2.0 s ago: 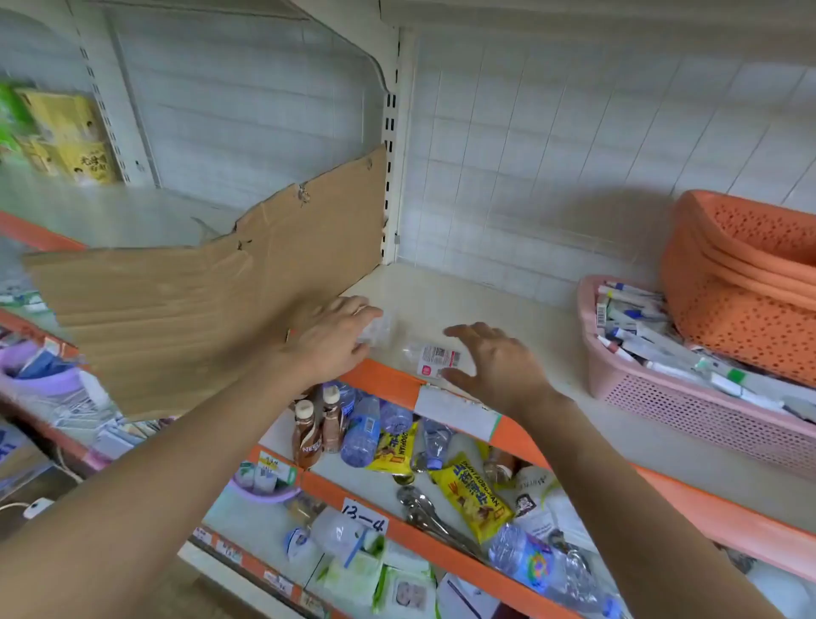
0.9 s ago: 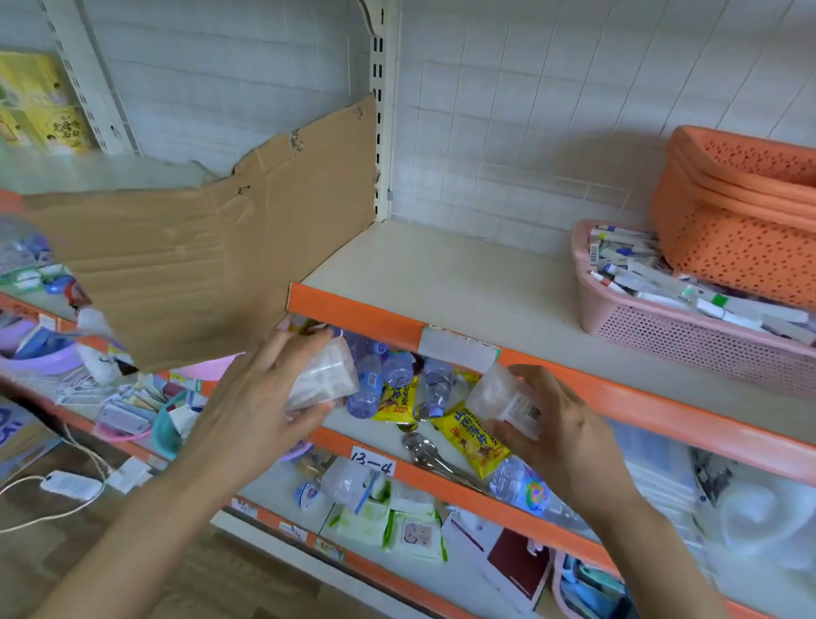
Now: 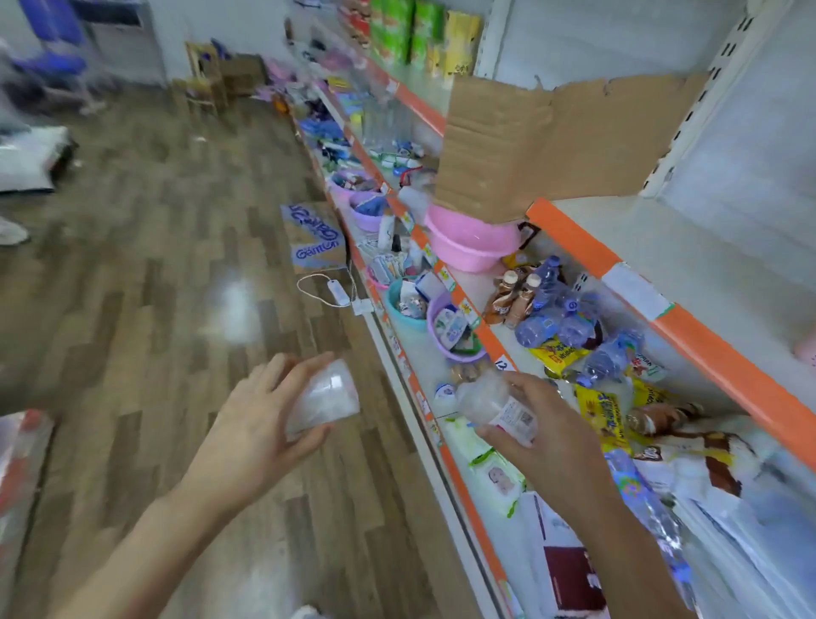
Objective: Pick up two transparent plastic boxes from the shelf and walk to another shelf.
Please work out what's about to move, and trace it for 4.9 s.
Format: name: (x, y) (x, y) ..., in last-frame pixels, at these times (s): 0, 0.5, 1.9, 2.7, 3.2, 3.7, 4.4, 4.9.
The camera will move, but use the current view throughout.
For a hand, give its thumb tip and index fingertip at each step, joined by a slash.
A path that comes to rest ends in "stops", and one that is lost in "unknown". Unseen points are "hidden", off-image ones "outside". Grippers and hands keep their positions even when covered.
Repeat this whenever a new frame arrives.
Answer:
clear plastic box with blue-marked label: (323, 398) outside hidden hidden hidden hidden hidden hidden
clear plastic box with red-marked label: (498, 408) (129, 509) hidden hidden hidden hidden hidden hidden
left hand: (334, 426)/(337, 356) outside unknown
right hand: (477, 426)/(494, 373) (88, 568)/(89, 478) unknown

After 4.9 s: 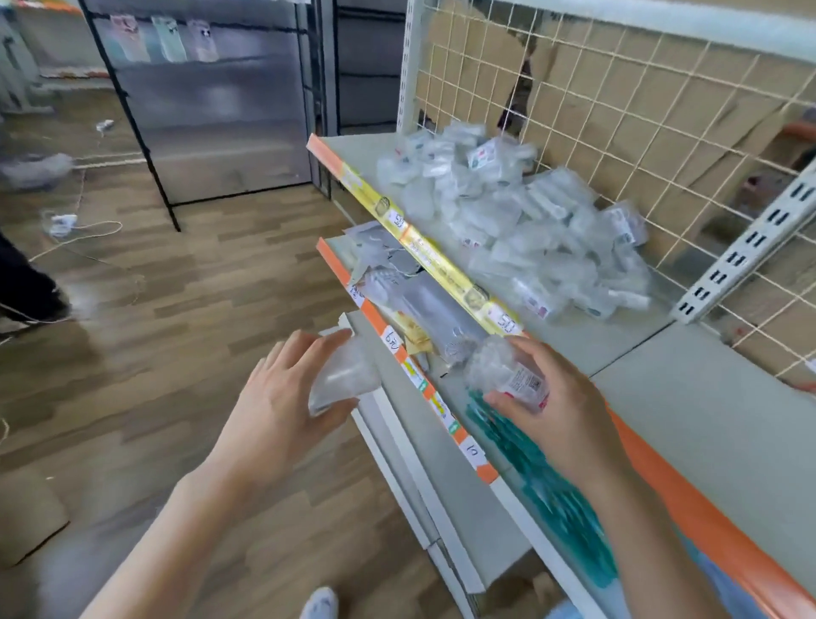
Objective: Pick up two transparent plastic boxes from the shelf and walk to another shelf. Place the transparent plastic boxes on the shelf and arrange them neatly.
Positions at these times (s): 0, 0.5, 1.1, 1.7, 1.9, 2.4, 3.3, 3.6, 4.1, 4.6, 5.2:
clear plastic box with blue-marked label: (342, 373) (480, 315) (667, 367) (745, 352) (749, 347) (726, 335) stops
clear plastic box with red-marked label: (507, 374) (626, 374) (766, 433) (785, 381) (786, 380) (792, 384) stops
clear plastic box with QR label: (533, 296) (533, 296) (533, 296) (533, 296) (533, 296) (538, 295) (547, 292) (574, 306) (726, 370) (761, 378) (767, 375)
flat clear plastic box: hidden (588, 299) (588, 299) (588, 299) (588, 299) (588, 299) (619, 322) (686, 371) outside outside outside
left hand: (354, 399)/(352, 336) (475, 327)/(500, 288) (662, 377)/(692, 345) (704, 359)/(746, 337) (705, 351)/(752, 331) (599, 267)/(613, 264) (544, 304)/(560, 284) (573, 320)/(594, 299) (731, 388)/(754, 360) (725, 398)/(781, 367) outside
right hand: (482, 396)/(500, 340) (590, 372)/(635, 337) (744, 429)/(781, 399) (789, 398)/(814, 369) (784, 405)/(812, 369) (672, 334)/(682, 307) (615, 335)/(626, 324) (677, 388)/(695, 370) outside outside outside

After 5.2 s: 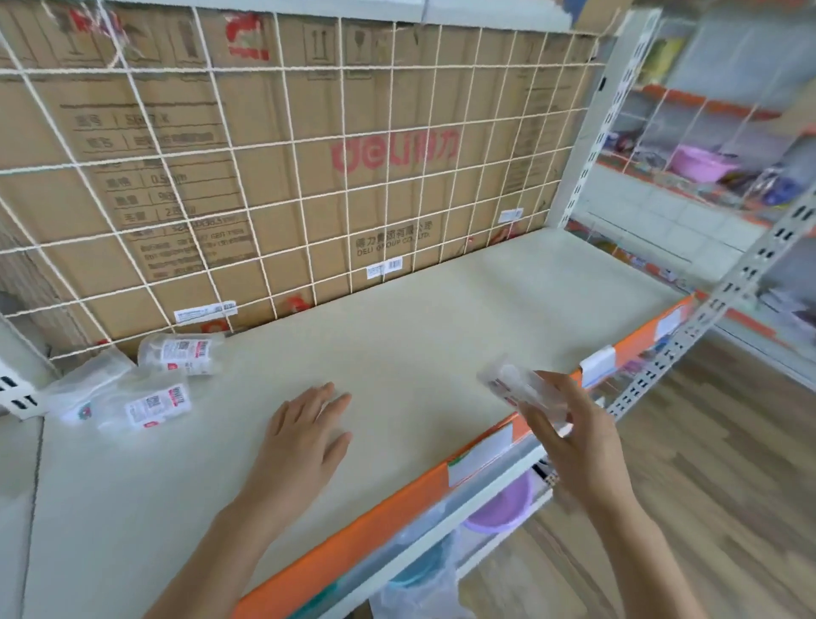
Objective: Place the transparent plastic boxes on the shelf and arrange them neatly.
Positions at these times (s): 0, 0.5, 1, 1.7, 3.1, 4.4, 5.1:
flat clear plastic box: (524, 389) (640, 389) (678, 291) (623, 268) hidden hidden hidden
left hand: (344, 432)/(344, 405) (440, 387)/(435, 368) (541, 323)/(529, 311) (561, 310)/(545, 304) outside outside outside
right hand: (521, 402)/(526, 382) (636, 407)/(642, 389) (667, 303)/(667, 283) (622, 285)/(622, 256) (332, 395)/(303, 374) outside outside

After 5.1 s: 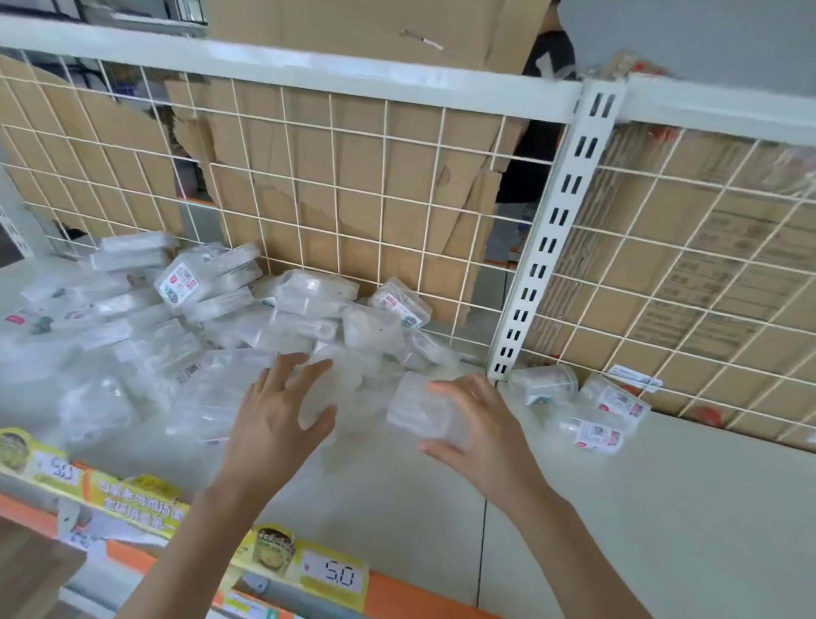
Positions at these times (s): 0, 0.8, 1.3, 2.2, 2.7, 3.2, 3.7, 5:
clear plastic box: (326, 389) (709, 535) outside outside outside outside stops
clear plastic box: (427, 407) outside outside outside outside outside stops
left hand: (334, 406)/(327, 372) (726, 565)/(721, 501) outside outside outside outside outside outside/(496, 613)
right hand: (414, 446)/(424, 384) outside outside outside outside outside outside (766, 560)/(718, 505)

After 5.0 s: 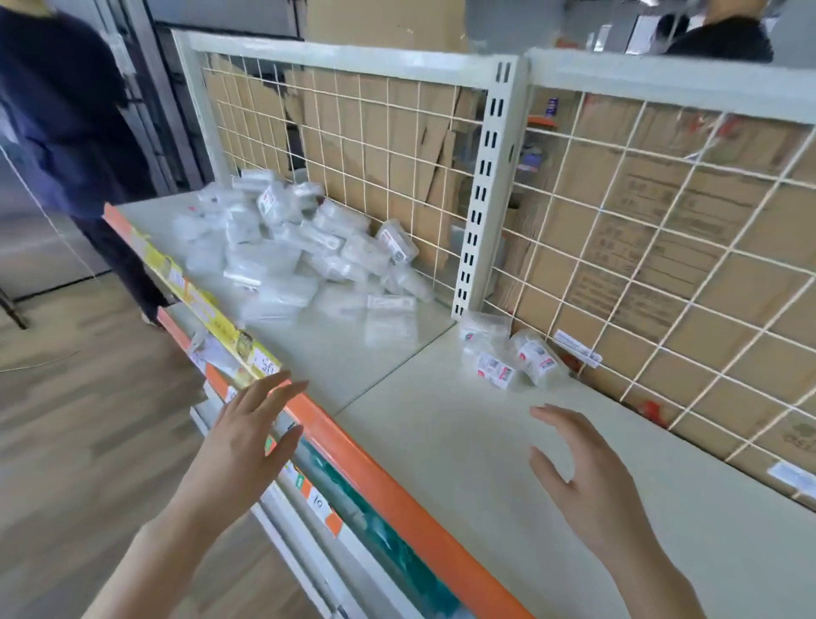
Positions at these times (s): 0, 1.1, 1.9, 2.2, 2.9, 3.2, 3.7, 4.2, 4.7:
clear plastic box: (270, 310) (283, 279) (367, 314) (503, 397) (758, 567) outside outside outside outside
clear plastic box: (390, 329) (366, 311) (509, 388) (754, 567) outside outside hidden hidden hidden
left hand: (301, 425)/(309, 387) (305, 304)/(308, 282) (383, 338)/(399, 310) (520, 421)/(525, 383) (785, 614)/(791, 558) outside outside outside outside
right hand: (531, 451)/(527, 413) (359, 325)/(409, 293) (486, 408)/(536, 372) (691, 567)/(784, 542) outside unknown

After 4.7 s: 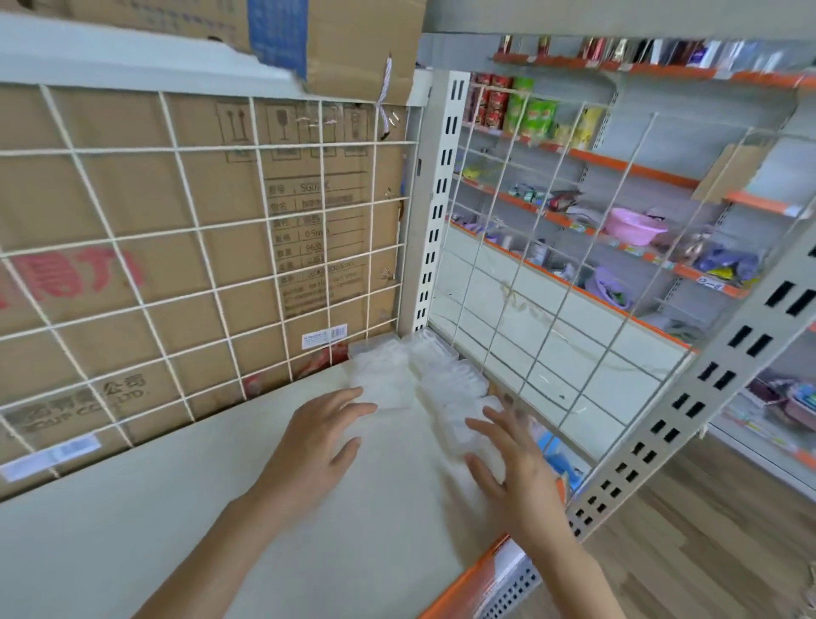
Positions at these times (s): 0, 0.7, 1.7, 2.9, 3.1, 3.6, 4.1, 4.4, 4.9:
left hand: (359, 434)/(375, 407) outside unknown
right hand: (468, 452)/(464, 424) outside outside unknown

